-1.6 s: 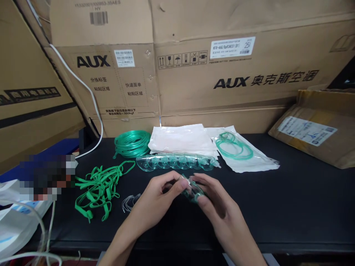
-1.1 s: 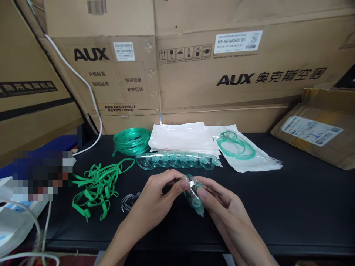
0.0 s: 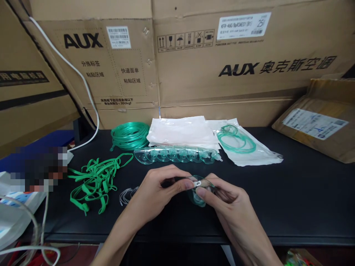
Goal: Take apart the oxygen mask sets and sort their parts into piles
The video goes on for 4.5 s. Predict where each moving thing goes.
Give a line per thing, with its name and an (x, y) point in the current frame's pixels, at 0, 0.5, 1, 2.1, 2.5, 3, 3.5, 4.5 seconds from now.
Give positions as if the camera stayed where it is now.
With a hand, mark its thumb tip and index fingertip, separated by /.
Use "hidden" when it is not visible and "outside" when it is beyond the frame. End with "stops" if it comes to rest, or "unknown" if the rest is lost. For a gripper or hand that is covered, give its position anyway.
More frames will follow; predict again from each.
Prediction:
clear green oxygen mask: (199, 192) (197, 194) (198, 196) (204, 201) (205, 203) (206, 206) (205, 209) (202, 202)
metal nose clip: (197, 184) (198, 187) (198, 189) (203, 193) (204, 196) (204, 200) (204, 205) (199, 194)
left hand: (193, 182)/(197, 183) (193, 186)/(195, 185) (194, 187)/(194, 190) (193, 186)/(199, 194) (191, 187)/(197, 198) (191, 192)/(199, 202) (191, 190)/(200, 205) (193, 198)/(193, 205)
right hand: (197, 187)/(198, 191) (197, 191)/(197, 192) (195, 194)/(196, 196) (214, 187)/(208, 199) (215, 190)/(206, 198) (212, 191)/(206, 204) (210, 191)/(207, 208) (201, 193)/(200, 206)

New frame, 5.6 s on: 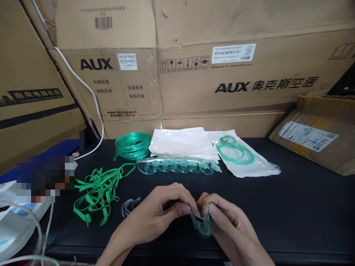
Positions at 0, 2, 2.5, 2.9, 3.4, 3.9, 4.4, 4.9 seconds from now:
clear green oxygen mask: (203, 221) hidden hidden hidden (220, 193) (222, 195) (220, 196) (218, 199)
metal nose clip: (202, 217) hidden hidden hidden (215, 185) (218, 186) (218, 187) (217, 190)
green elastic strap: hidden hidden (96, 177) (114, 171) (186, 202) (187, 193) (189, 210) (188, 211)
left hand: (193, 205)/(199, 219) (132, 169)/(136, 169) (96, 167)/(100, 165) (131, 152)/(130, 147) (181, 198)/(191, 187) (192, 207)/(200, 209) (202, 206)/(206, 204) (201, 204)/(206, 204)

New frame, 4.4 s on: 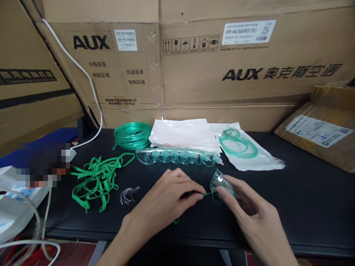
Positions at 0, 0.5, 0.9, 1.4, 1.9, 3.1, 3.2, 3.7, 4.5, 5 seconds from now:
clear green oxygen mask: (222, 188) (219, 191) (215, 195) (214, 191) (209, 190) (208, 188) (208, 188) (202, 195) (215, 193) (216, 193)
metal nose clip: (220, 179) (219, 183) (214, 185) hidden hidden hidden hidden hidden hidden hidden
green elastic strap: (189, 201) (188, 202) (187, 200) (190, 195) (206, 197) (194, 201) (192, 199) (193, 212) (196, 199) (198, 199)
left hand: (202, 197)/(207, 196) (202, 195)/(207, 196) (206, 198)/(208, 199) (208, 199)/(206, 192) (216, 205)/(217, 192) (185, 178)/(188, 172) (178, 174)/(182, 171) (182, 181)/(190, 185) (195, 178)/(199, 177) (194, 179)/(201, 180)
right hand: (217, 188)/(217, 179) (216, 190)/(214, 182) (215, 196)/(220, 186) (214, 199)/(214, 204) (218, 193)/(220, 199) (210, 195)/(211, 176) (209, 196)/(209, 176) (208, 204)/(202, 183) (216, 200)/(224, 186) (216, 197)/(227, 184)

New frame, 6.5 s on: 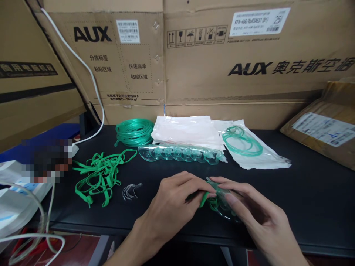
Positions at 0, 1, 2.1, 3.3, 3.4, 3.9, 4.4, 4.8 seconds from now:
clear green oxygen mask: (223, 201) (221, 189) (218, 198) (223, 184) (224, 184) (225, 188) (230, 192) (236, 186)
green elastic strap: (209, 199) (205, 197) (209, 212) (207, 201) (208, 203) (222, 213) (225, 218) (224, 210)
left hand: (208, 190)/(216, 194) (215, 197)/(228, 189) (203, 189)/(215, 199) (209, 178)/(204, 175) (210, 179)/(210, 190) (212, 188)/(224, 198) (216, 190)/(217, 176) (215, 187)/(216, 191)
right hand: (226, 192)/(218, 191) (224, 189)/(222, 190) (252, 183)/(250, 186) (224, 187)/(216, 169) (226, 187)/(219, 169) (221, 187)/(217, 169) (220, 193)/(213, 185) (232, 180)/(222, 179)

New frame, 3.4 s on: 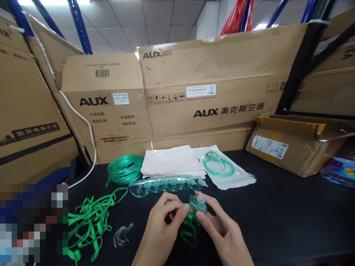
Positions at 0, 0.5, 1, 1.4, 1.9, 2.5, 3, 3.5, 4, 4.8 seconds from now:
clear green oxygen mask: (199, 206) (200, 210) (202, 212) (206, 206) (198, 203) (209, 205) (206, 210) (205, 211) (206, 212) (239, 205)
green elastic strap: (189, 228) (200, 234) (202, 238) (202, 231) (197, 219) (206, 221) (204, 226) (203, 226) (202, 227) (242, 220)
coiled green oxygen tube: (125, 165) (125, 165) (125, 165) (125, 165) (125, 165) (125, 165) (127, 162) (129, 166) (121, 150) (177, 228)
left hand: (188, 204)/(191, 215) (191, 212)/(201, 220) (194, 214)/(194, 200) (193, 210)/(195, 215) (193, 214)/(194, 215) (136, 169)/(132, 163) (134, 157)/(132, 157) (141, 161)/(138, 159) (122, 134)/(118, 135) (153, 210)/(153, 203)
right hand: (199, 209)/(195, 194) (194, 209)/(193, 194) (193, 214)/(191, 209) (201, 202)/(198, 203) (198, 193)/(193, 186) (204, 200)/(199, 188) (201, 205)/(195, 195) (199, 208)/(194, 197) (200, 206)/(194, 196) (236, 192)/(227, 188)

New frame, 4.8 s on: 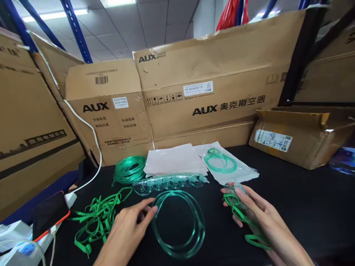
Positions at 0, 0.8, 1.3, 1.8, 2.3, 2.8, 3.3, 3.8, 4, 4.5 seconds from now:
clear green oxygen mask: (237, 199) (225, 204) (197, 219) (187, 198) (187, 203) (188, 197) (188, 203) stops
green elastic strap: (241, 214) (231, 224) (203, 242) (191, 216) (192, 220) (194, 213) (192, 219) stops
coiled green oxygen tube: (179, 224) (179, 237) (180, 233) (167, 234) (167, 228) (165, 220) (164, 219) (166, 220) (164, 221) (163, 222)
left hand: (155, 207)/(156, 201) (179, 200)/(180, 202) (169, 201)/(171, 202) (167, 197)/(170, 196) (172, 200)/(175, 199) (173, 194)/(174, 190) (169, 197)/(175, 199) (167, 199)/(174, 201) (171, 199)/(177, 198) (169, 197)/(174, 200)
right hand: (233, 187)/(227, 184) (218, 198)/(213, 195) (186, 228)/(186, 214) (175, 201)/(180, 202) (178, 207)/(182, 210) (182, 201)/(187, 205) (180, 205)/(192, 216) (180, 205)/(180, 204) (180, 204)/(183, 201) (180, 203)/(189, 214)

